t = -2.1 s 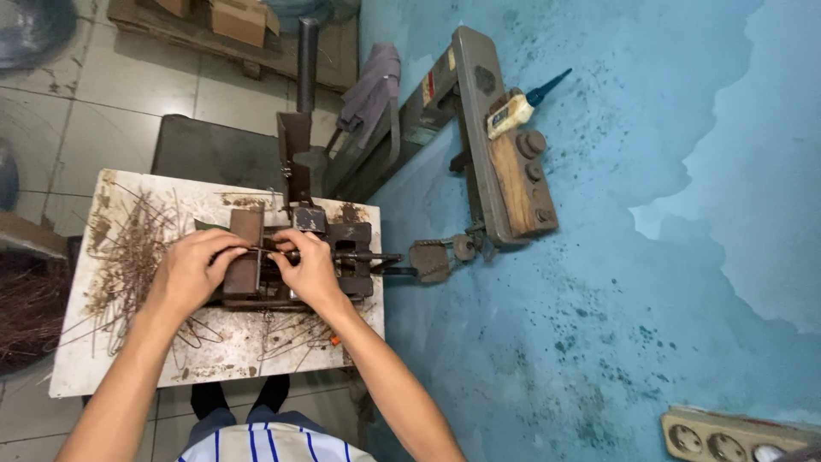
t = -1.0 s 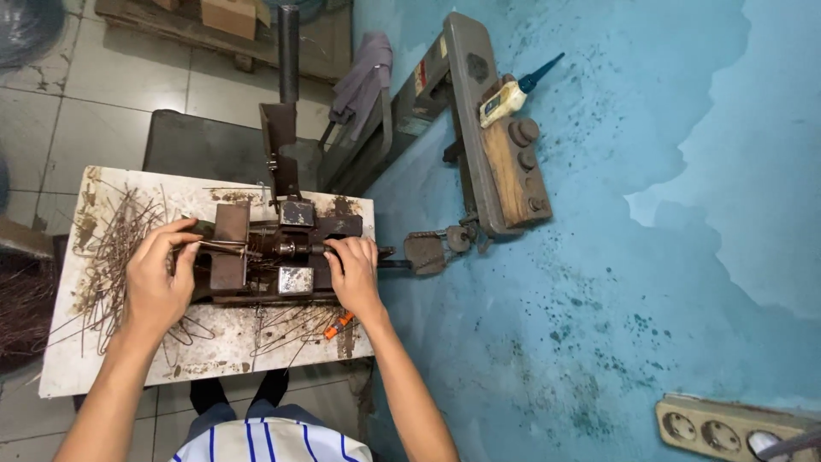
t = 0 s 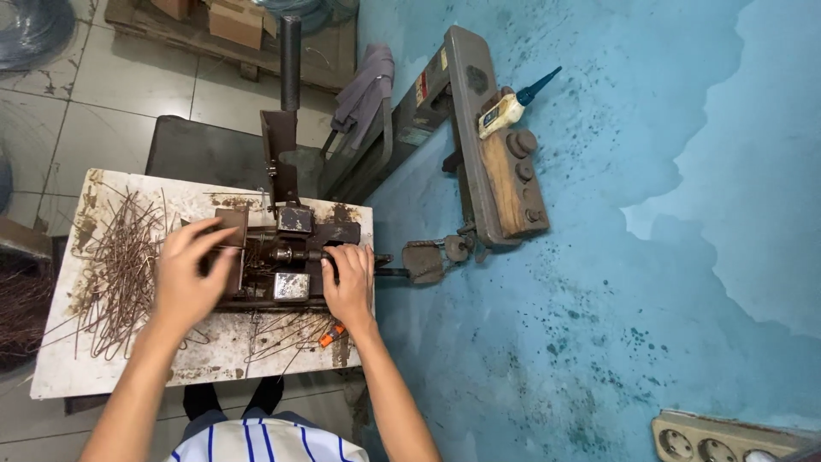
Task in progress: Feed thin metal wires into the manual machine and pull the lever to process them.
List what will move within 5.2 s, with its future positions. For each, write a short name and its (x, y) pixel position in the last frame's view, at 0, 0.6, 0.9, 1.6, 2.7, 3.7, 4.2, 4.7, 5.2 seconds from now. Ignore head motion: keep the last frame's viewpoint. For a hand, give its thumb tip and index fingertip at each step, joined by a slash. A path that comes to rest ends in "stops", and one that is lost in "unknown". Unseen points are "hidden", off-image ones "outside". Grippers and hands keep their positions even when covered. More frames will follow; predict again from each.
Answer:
thin bent copper-colored wire: hidden hidden hidden hidden (93, 275) (162, 263) (248, 252) stops
left hand: (229, 251)/(235, 232) (155, 294)/(138, 285) (145, 308)/(135, 290) (134, 305)/(123, 286) (100, 280)/(91, 264) (126, 266)/(110, 240) (218, 249)/(214, 232) (219, 267)/(224, 243) (225, 286)/(230, 248)
right hand: (325, 261)/(326, 252) (325, 261)/(325, 249) (329, 262)/(329, 244) (327, 262)/(327, 247) (325, 261)/(327, 248) (298, 255)/(309, 226) (293, 258)/(285, 252) (301, 249)/(292, 244) (293, 261)/(263, 245)

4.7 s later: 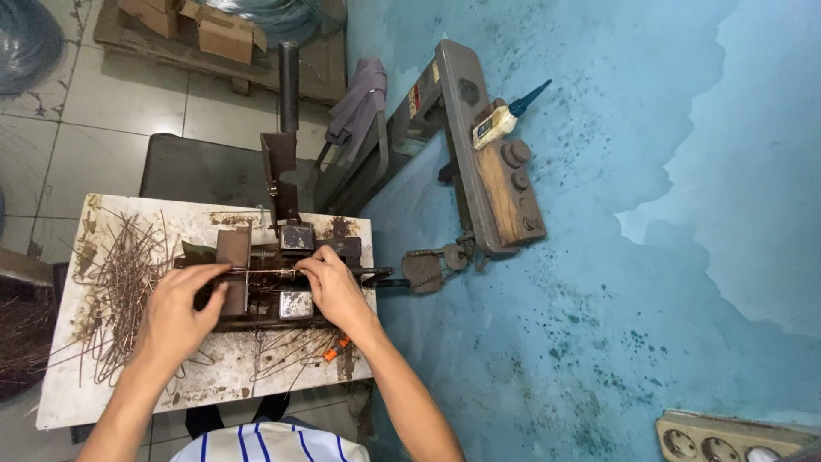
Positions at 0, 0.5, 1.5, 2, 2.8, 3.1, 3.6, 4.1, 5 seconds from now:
metal crank with black grip: (378, 277) (378, 277) (378, 277) (378, 277) (378, 277) (378, 277) (378, 277) (381, 280) (379, 302)
thin bent copper-colored wire: (259, 271) (253, 273) (248, 272) (249, 271) (248, 282) (245, 283) (245, 282) (249, 282) hidden
left hand: (225, 290)/(229, 266) (232, 308)/(235, 271) (237, 306)/(240, 277) (239, 315)/(241, 280) (228, 301)/(225, 297) (221, 292)/(218, 300) (266, 309)/(237, 281) (261, 312)/(250, 261) (259, 316)/(255, 280)
right hand: (306, 269)/(297, 264) (298, 280)/(269, 267) (282, 281)/(259, 271) (278, 279)/(257, 274) (242, 327)/(259, 335) (226, 354)/(250, 352) (246, 361)/(252, 338) (381, 287)/(390, 278) (357, 327)/(377, 315)

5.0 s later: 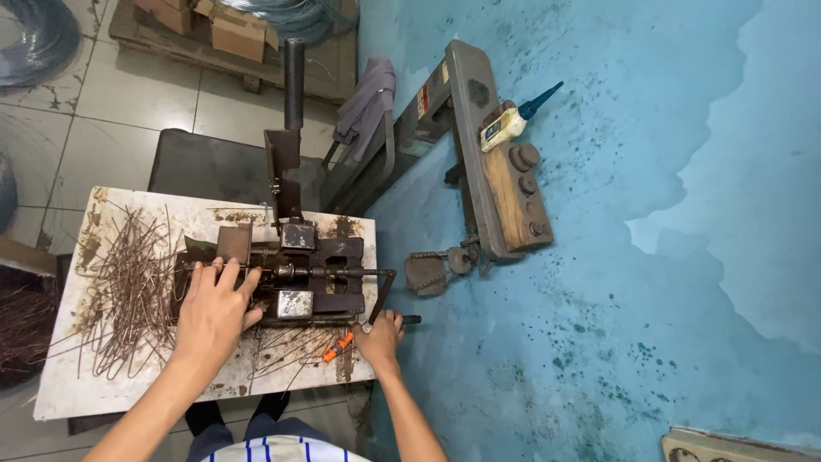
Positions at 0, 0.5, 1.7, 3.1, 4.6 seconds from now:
left hand: (258, 314)/(255, 276) (261, 311)/(246, 254) (268, 305)/(243, 254) (261, 308)/(247, 264) (271, 278)/(241, 264)
right hand: (357, 327)/(378, 315) (349, 327)/(359, 314) (341, 329)/(384, 302) (331, 313)/(383, 287) (372, 265)/(371, 265)

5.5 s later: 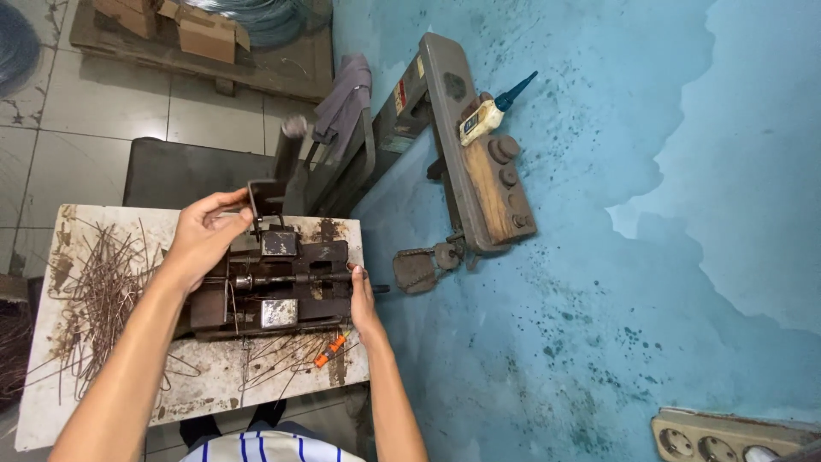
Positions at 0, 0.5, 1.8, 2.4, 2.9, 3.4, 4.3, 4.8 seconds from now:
metal lever with black handle: (278, 181) (291, 287) (286, 305) stops
metal crank with black grip: (361, 278) (360, 280) (364, 282) (357, 301) (381, 248) (365, 275) (365, 237) (362, 317)
left hand: (251, 213)/(245, 192) (264, 313)/(256, 218) (305, 340)/(265, 288) (306, 343)/(267, 285) (303, 350)/(268, 287) (301, 343)/(264, 285) (305, 350)/(261, 292) (297, 353)/(262, 287)
right hand: (358, 272)/(352, 270) (356, 265)/(364, 274) (366, 272)/(364, 272) (358, 338)/(356, 334) (408, 238)/(398, 216) (357, 281)/(354, 264) (376, 209)/(377, 192) (348, 363)/(368, 364)

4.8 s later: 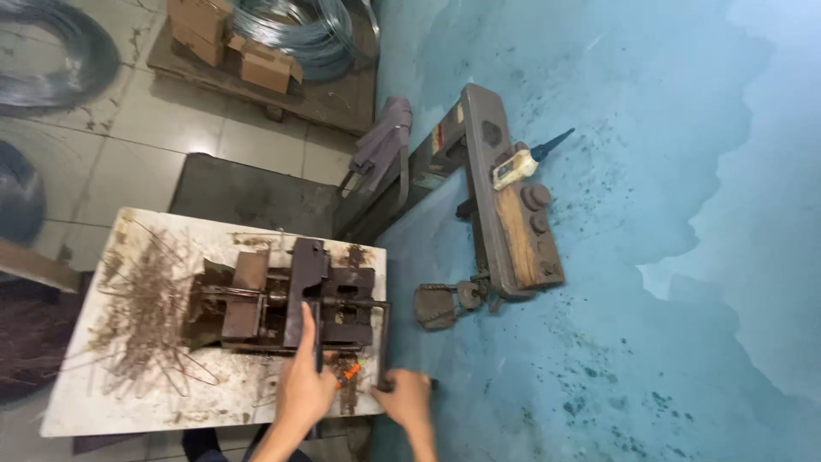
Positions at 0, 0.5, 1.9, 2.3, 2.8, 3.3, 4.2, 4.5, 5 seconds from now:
metal lever with black handle: (316, 325) (314, 324) (319, 327) (323, 328) (319, 331) (318, 331) (331, 310) stops
metal crank with black grip: (384, 344) (405, 301) (406, 276) (384, 319) (406, 303) (381, 315) (388, 322) stops
left hand: (323, 371)/(300, 302) (327, 370)/(301, 304) (333, 374)/(306, 304) (332, 373)/(309, 306) (332, 367)/(307, 306) (326, 376)/(305, 308) (325, 347)/(323, 312) (282, 332)/(295, 272) (294, 313)/(311, 271)
right hand: (366, 389)/(385, 393) (416, 319)/(439, 294) (439, 257)/(435, 243) (377, 354)/(376, 346) (436, 284)/(436, 295) (385, 334)/(385, 331) (335, 329)/(342, 293) (330, 309)/(327, 288) (325, 320)/(336, 288)

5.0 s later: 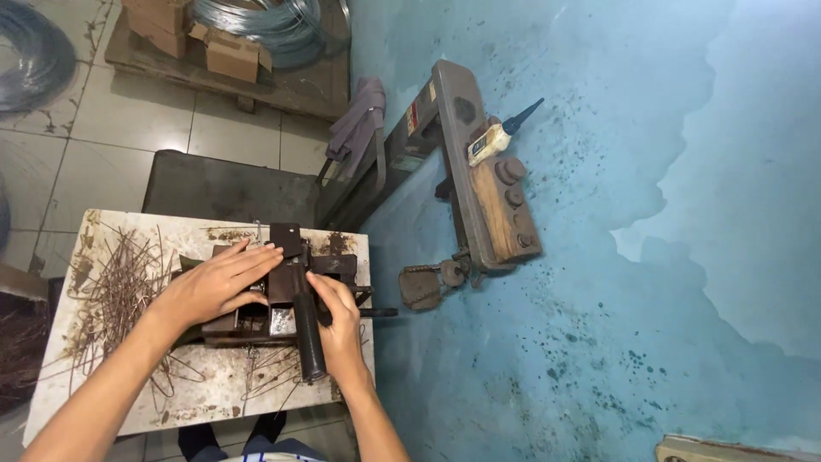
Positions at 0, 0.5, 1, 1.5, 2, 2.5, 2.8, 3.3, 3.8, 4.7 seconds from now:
metal lever with black handle: (301, 294) (294, 184) (284, 153) stops
metal crank with black grip: (364, 303) (365, 301) (364, 300) (361, 289) (369, 292) (368, 291) (365, 286) (369, 287) stops
thin bent copper-colored wire: (213, 285) (213, 285) (213, 285) (226, 283) (230, 283) (229, 285) (226, 283) (227, 288) (228, 285) (222, 283)
left hand: (269, 302)/(283, 258) (272, 230)/(269, 202) (266, 193)/(262, 184) (203, 301)/(224, 268) (192, 292)/(227, 275) (188, 297)/(225, 276) (191, 293)/(224, 275) (198, 294)/(229, 279) stops
right hand: (298, 305)/(308, 273) (355, 289)/(360, 275) (354, 292)/(357, 277) (377, 303)/(352, 273) (367, 299)/(364, 294) (366, 294)/(359, 290) (367, 296)/(360, 281) (372, 300)/(363, 282) (365, 300)/(368, 289) (373, 295)/(371, 285)

